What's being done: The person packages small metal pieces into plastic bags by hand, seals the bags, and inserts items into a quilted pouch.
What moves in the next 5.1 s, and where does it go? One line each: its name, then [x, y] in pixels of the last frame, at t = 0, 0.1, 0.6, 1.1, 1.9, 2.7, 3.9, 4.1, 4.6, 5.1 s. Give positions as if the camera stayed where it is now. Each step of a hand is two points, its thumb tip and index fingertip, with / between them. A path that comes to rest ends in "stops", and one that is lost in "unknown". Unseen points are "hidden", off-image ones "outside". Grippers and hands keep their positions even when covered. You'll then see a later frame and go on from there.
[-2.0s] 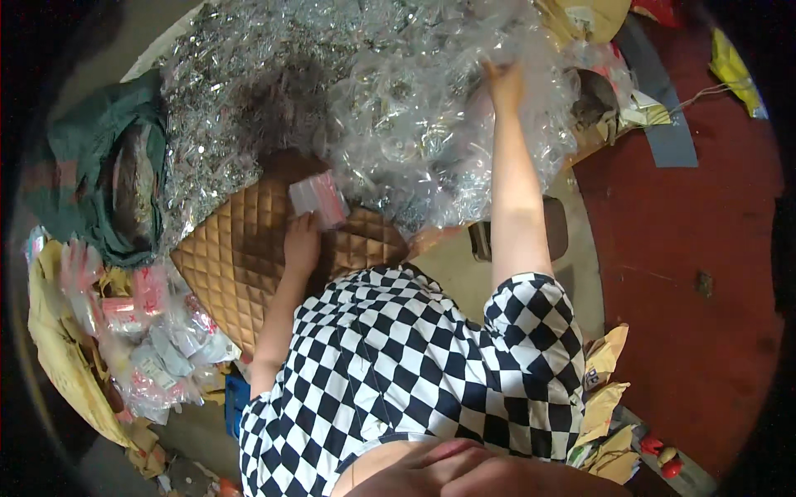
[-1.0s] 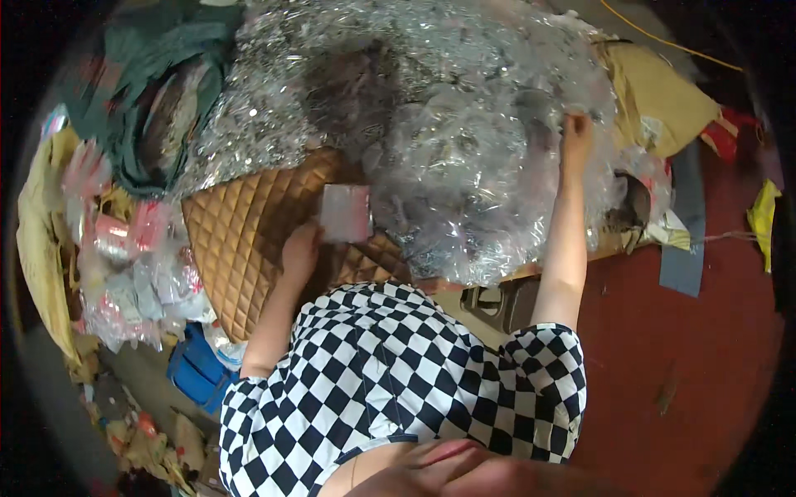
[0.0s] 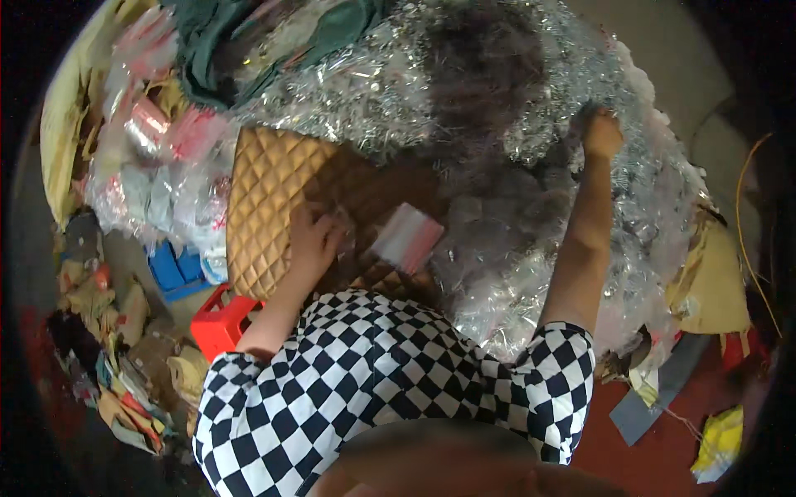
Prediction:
small clear zip bag: [341, 232] [335, 232] [333, 246] [293, 252] [284, 216] [329, 261] [372, 325] [434, 333] hidden hidden
handful of metal hardware packets: [596, 116] [587, 116] [484, 158] [499, 161] [335, 42] [333, 256] [371, 326] [425, 337] hidden hidden
left hand: [338, 229]/[333, 219] [329, 228]/[329, 216] [321, 251]/[322, 229] [277, 251]/[281, 244] [275, 219]/[280, 211] [300, 253]/[317, 257] [345, 329]/[363, 344] [388, 261]/[403, 256] [398, 255]/[416, 234] [375, 261]/[381, 257]
right hand: [596, 120]/[602, 117] [589, 129]/[596, 126] [476, 160]/[487, 132] [494, 162]/[500, 151] [322, 33]/[337, 15] [331, 273]/[334, 246] [371, 357]/[375, 339] [468, 323]/[473, 310] [652, 318]/[657, 319] [607, 154]/[627, 151]

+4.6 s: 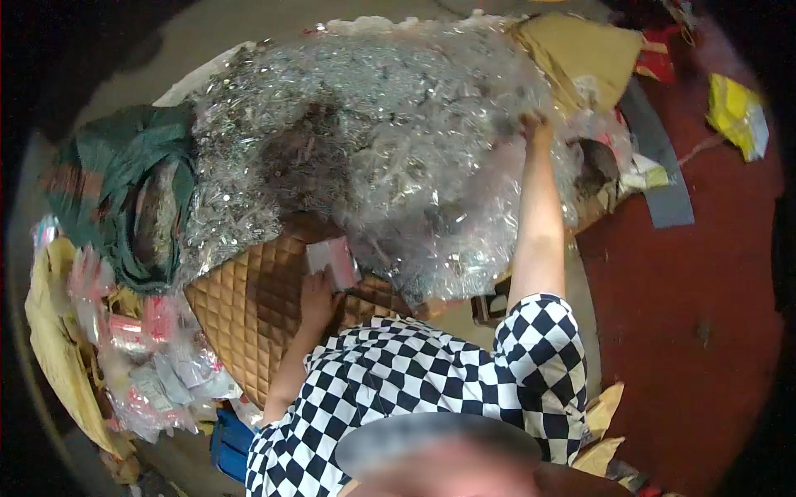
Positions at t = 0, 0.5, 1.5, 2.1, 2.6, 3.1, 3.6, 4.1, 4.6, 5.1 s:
small clear zip bag: hidden hidden [283, 328] [238, 306] [232, 306] [287, 325] [311, 323] hidden hidden hidden
handful of metal hardware packets: hidden [401, 74] [297, 187] [178, 216] [204, 210] [279, 317] [311, 323] hidden hidden hidden
left hand: [341, 287]/[334, 261] [328, 303]/[330, 298] [284, 315]/[275, 318] [246, 324]/[227, 304] [225, 314]/[224, 309] [285, 342]/[291, 334] [316, 349]/[323, 344] [348, 293]/[337, 264] [342, 297]/[342, 290] [311, 303]/[314, 295]
right hand: [547, 117]/[554, 113] [391, 85]/[400, 67] [308, 202]/[294, 186] [176, 230]/[168, 201] [200, 214]/[197, 201] [285, 325]/[275, 312] [326, 336]/[329, 333] [490, 106]/[485, 104] [409, 89]/[407, 64] [377, 96]/[377, 92]

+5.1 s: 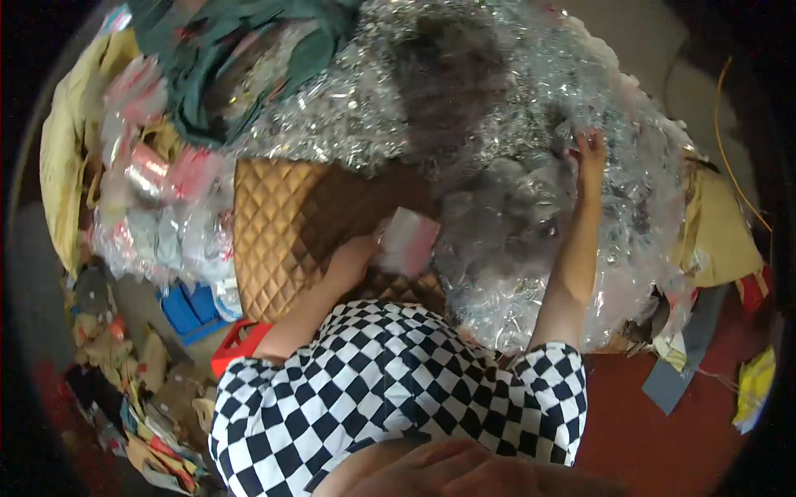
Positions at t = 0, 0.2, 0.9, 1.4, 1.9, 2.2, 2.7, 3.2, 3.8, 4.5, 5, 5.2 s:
small clear zip bag: [388, 247] [387, 247] [323, 261] [283, 270] [297, 263] [305, 236] [312, 228] [297, 234] [290, 256] [350, 318] stops
handful of metal hardware packets: [582, 134] [470, 166] [374, 150] [385, 136] [395, 181] [368, 129] [322, 73] [389, 180] [353, 203] [383, 310] [379, 325] [379, 310]
left hand: [369, 256]/[378, 251] [381, 240]/[379, 236] [277, 272]/[271, 271] [288, 278]/[270, 259] [288, 258]/[290, 252] [296, 231]/[299, 225] [299, 230]/[307, 221] [287, 231]/[290, 220] [282, 252]/[284, 241] [334, 309]/[349, 313] [332, 327]/[344, 325] [336, 324]/[348, 322]
right hand: [578, 133]/[580, 127] [463, 173]/[463, 143] [372, 168]/[371, 151] [384, 134]/[373, 124] [397, 167]/[391, 168] [356, 140]/[377, 123] [306, 77]/[316, 55] [385, 184]/[398, 165] [352, 217]/[360, 195] [388, 318]/[388, 293] [383, 330]/[380, 305] [384, 319]/[382, 295]

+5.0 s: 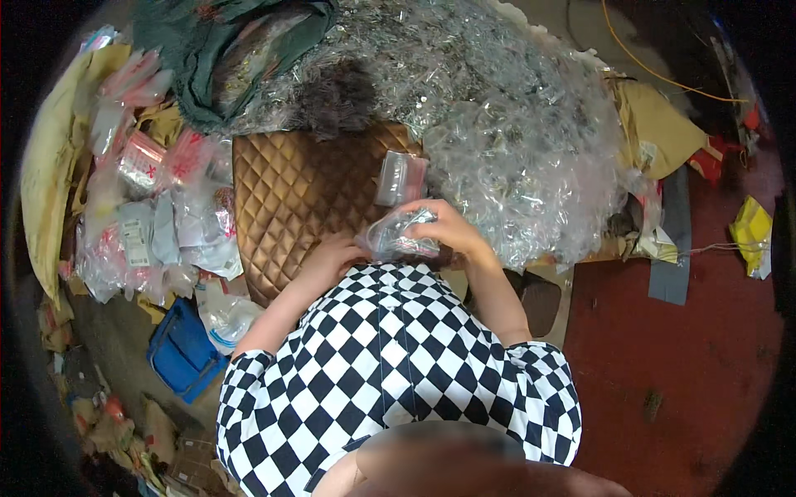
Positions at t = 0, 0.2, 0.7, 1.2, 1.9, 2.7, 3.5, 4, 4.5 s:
small clear zip bag: [369, 253] [375, 249] [390, 235] [422, 200] hidden hidden hidden hidden hidden
handful of metal hardware packets: [404, 234] [398, 225] [390, 234] [422, 200] hidden hidden hidden hidden hidden
left hand: [355, 267]/[367, 258] [359, 261]/[371, 251] [383, 255]/[394, 250] [409, 211]/[428, 207] [391, 220]/[400, 193] [432, 221]/[456, 208] [443, 365]/[460, 358] [480, 367]/[487, 356] [455, 356]/[452, 353]
right hand: [411, 233]/[399, 217] [406, 228]/[397, 211] [396, 232]/[387, 213] [433, 222]/[430, 219] [629, 157]/[639, 153] [632, 42]/[633, 36] [530, 373]/[520, 378] [595, 378]/[585, 360] [609, 382]/[589, 380]

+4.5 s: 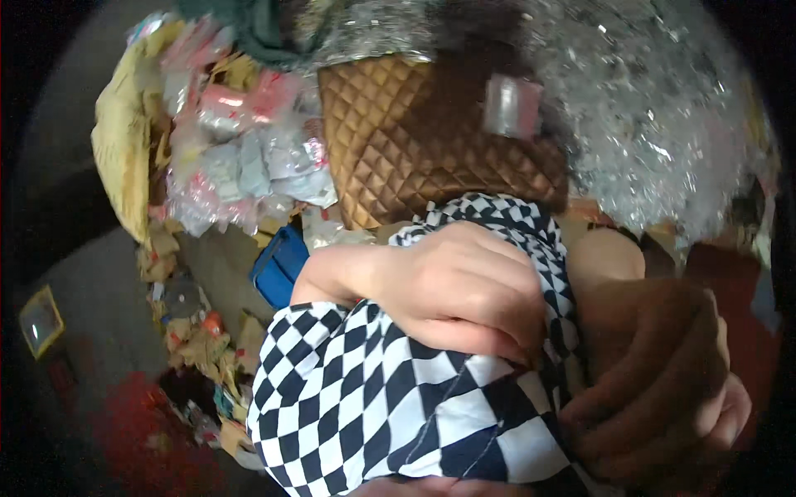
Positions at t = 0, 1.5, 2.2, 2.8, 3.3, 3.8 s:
small clear zip bag: hidden hidden hidden [478, 111] [461, 117] [367, 127]
handful of metal hardware packets: hidden hidden outside [604, 8] [455, 37] [431, 17]
left hand: [516, 353]/[515, 346] [494, 131]/[500, 123] [492, 136]/[494, 136] [460, 118]/[463, 111] [457, 123]/[455, 121] [360, 138]/[353, 135]
right hand: outside/[643, 477] [569, 178]/[564, 177] outside outside [449, 55]/[447, 33] [431, 12]/[426, 6]

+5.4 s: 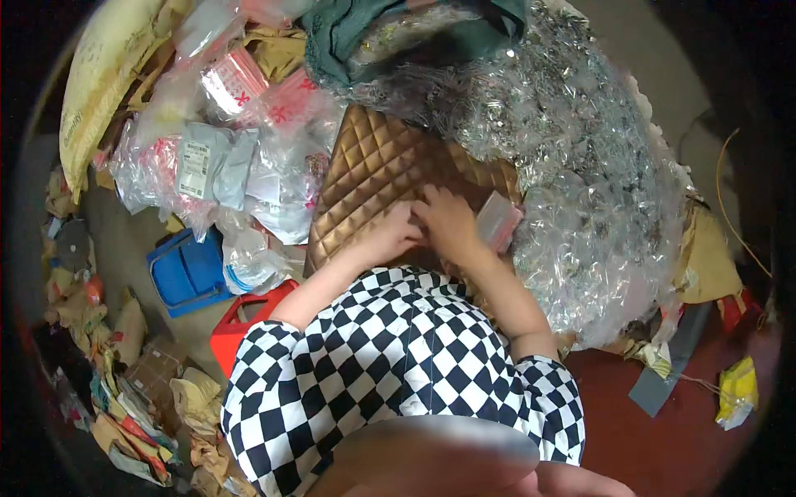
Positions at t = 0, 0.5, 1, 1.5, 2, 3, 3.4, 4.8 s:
small clear zip bag: [419, 231] [451, 275] [552, 263] hidden hidden hidden hidden hidden
small clear zip bag: hidden hidden hidden hidden hidden [429, 249] [389, 185] [468, 261]
handful of metal hardware packets: hidden [451, 273] [546, 267] hidden hidden hidden hidden hidden
handful of metal hardware packets: hidden hidden hidden hidden [607, 165] [487, 156] [501, 142] [470, 261]
left hand: [415, 242]/[425, 238] [432, 289]/[447, 288] [472, 211]/[480, 199] [468, 247]/[486, 229] [461, 247]/[457, 242] [428, 243]/[414, 240] [385, 191]/[390, 187] [450, 274]/[467, 275]
right hand: [424, 226]/[422, 201] [461, 286]/[459, 269] [576, 249]/[575, 241] [657, 247]/[657, 246] [602, 167]/[602, 164] [467, 157]/[481, 144] [499, 138]/[505, 114] [472, 268]/[471, 251]

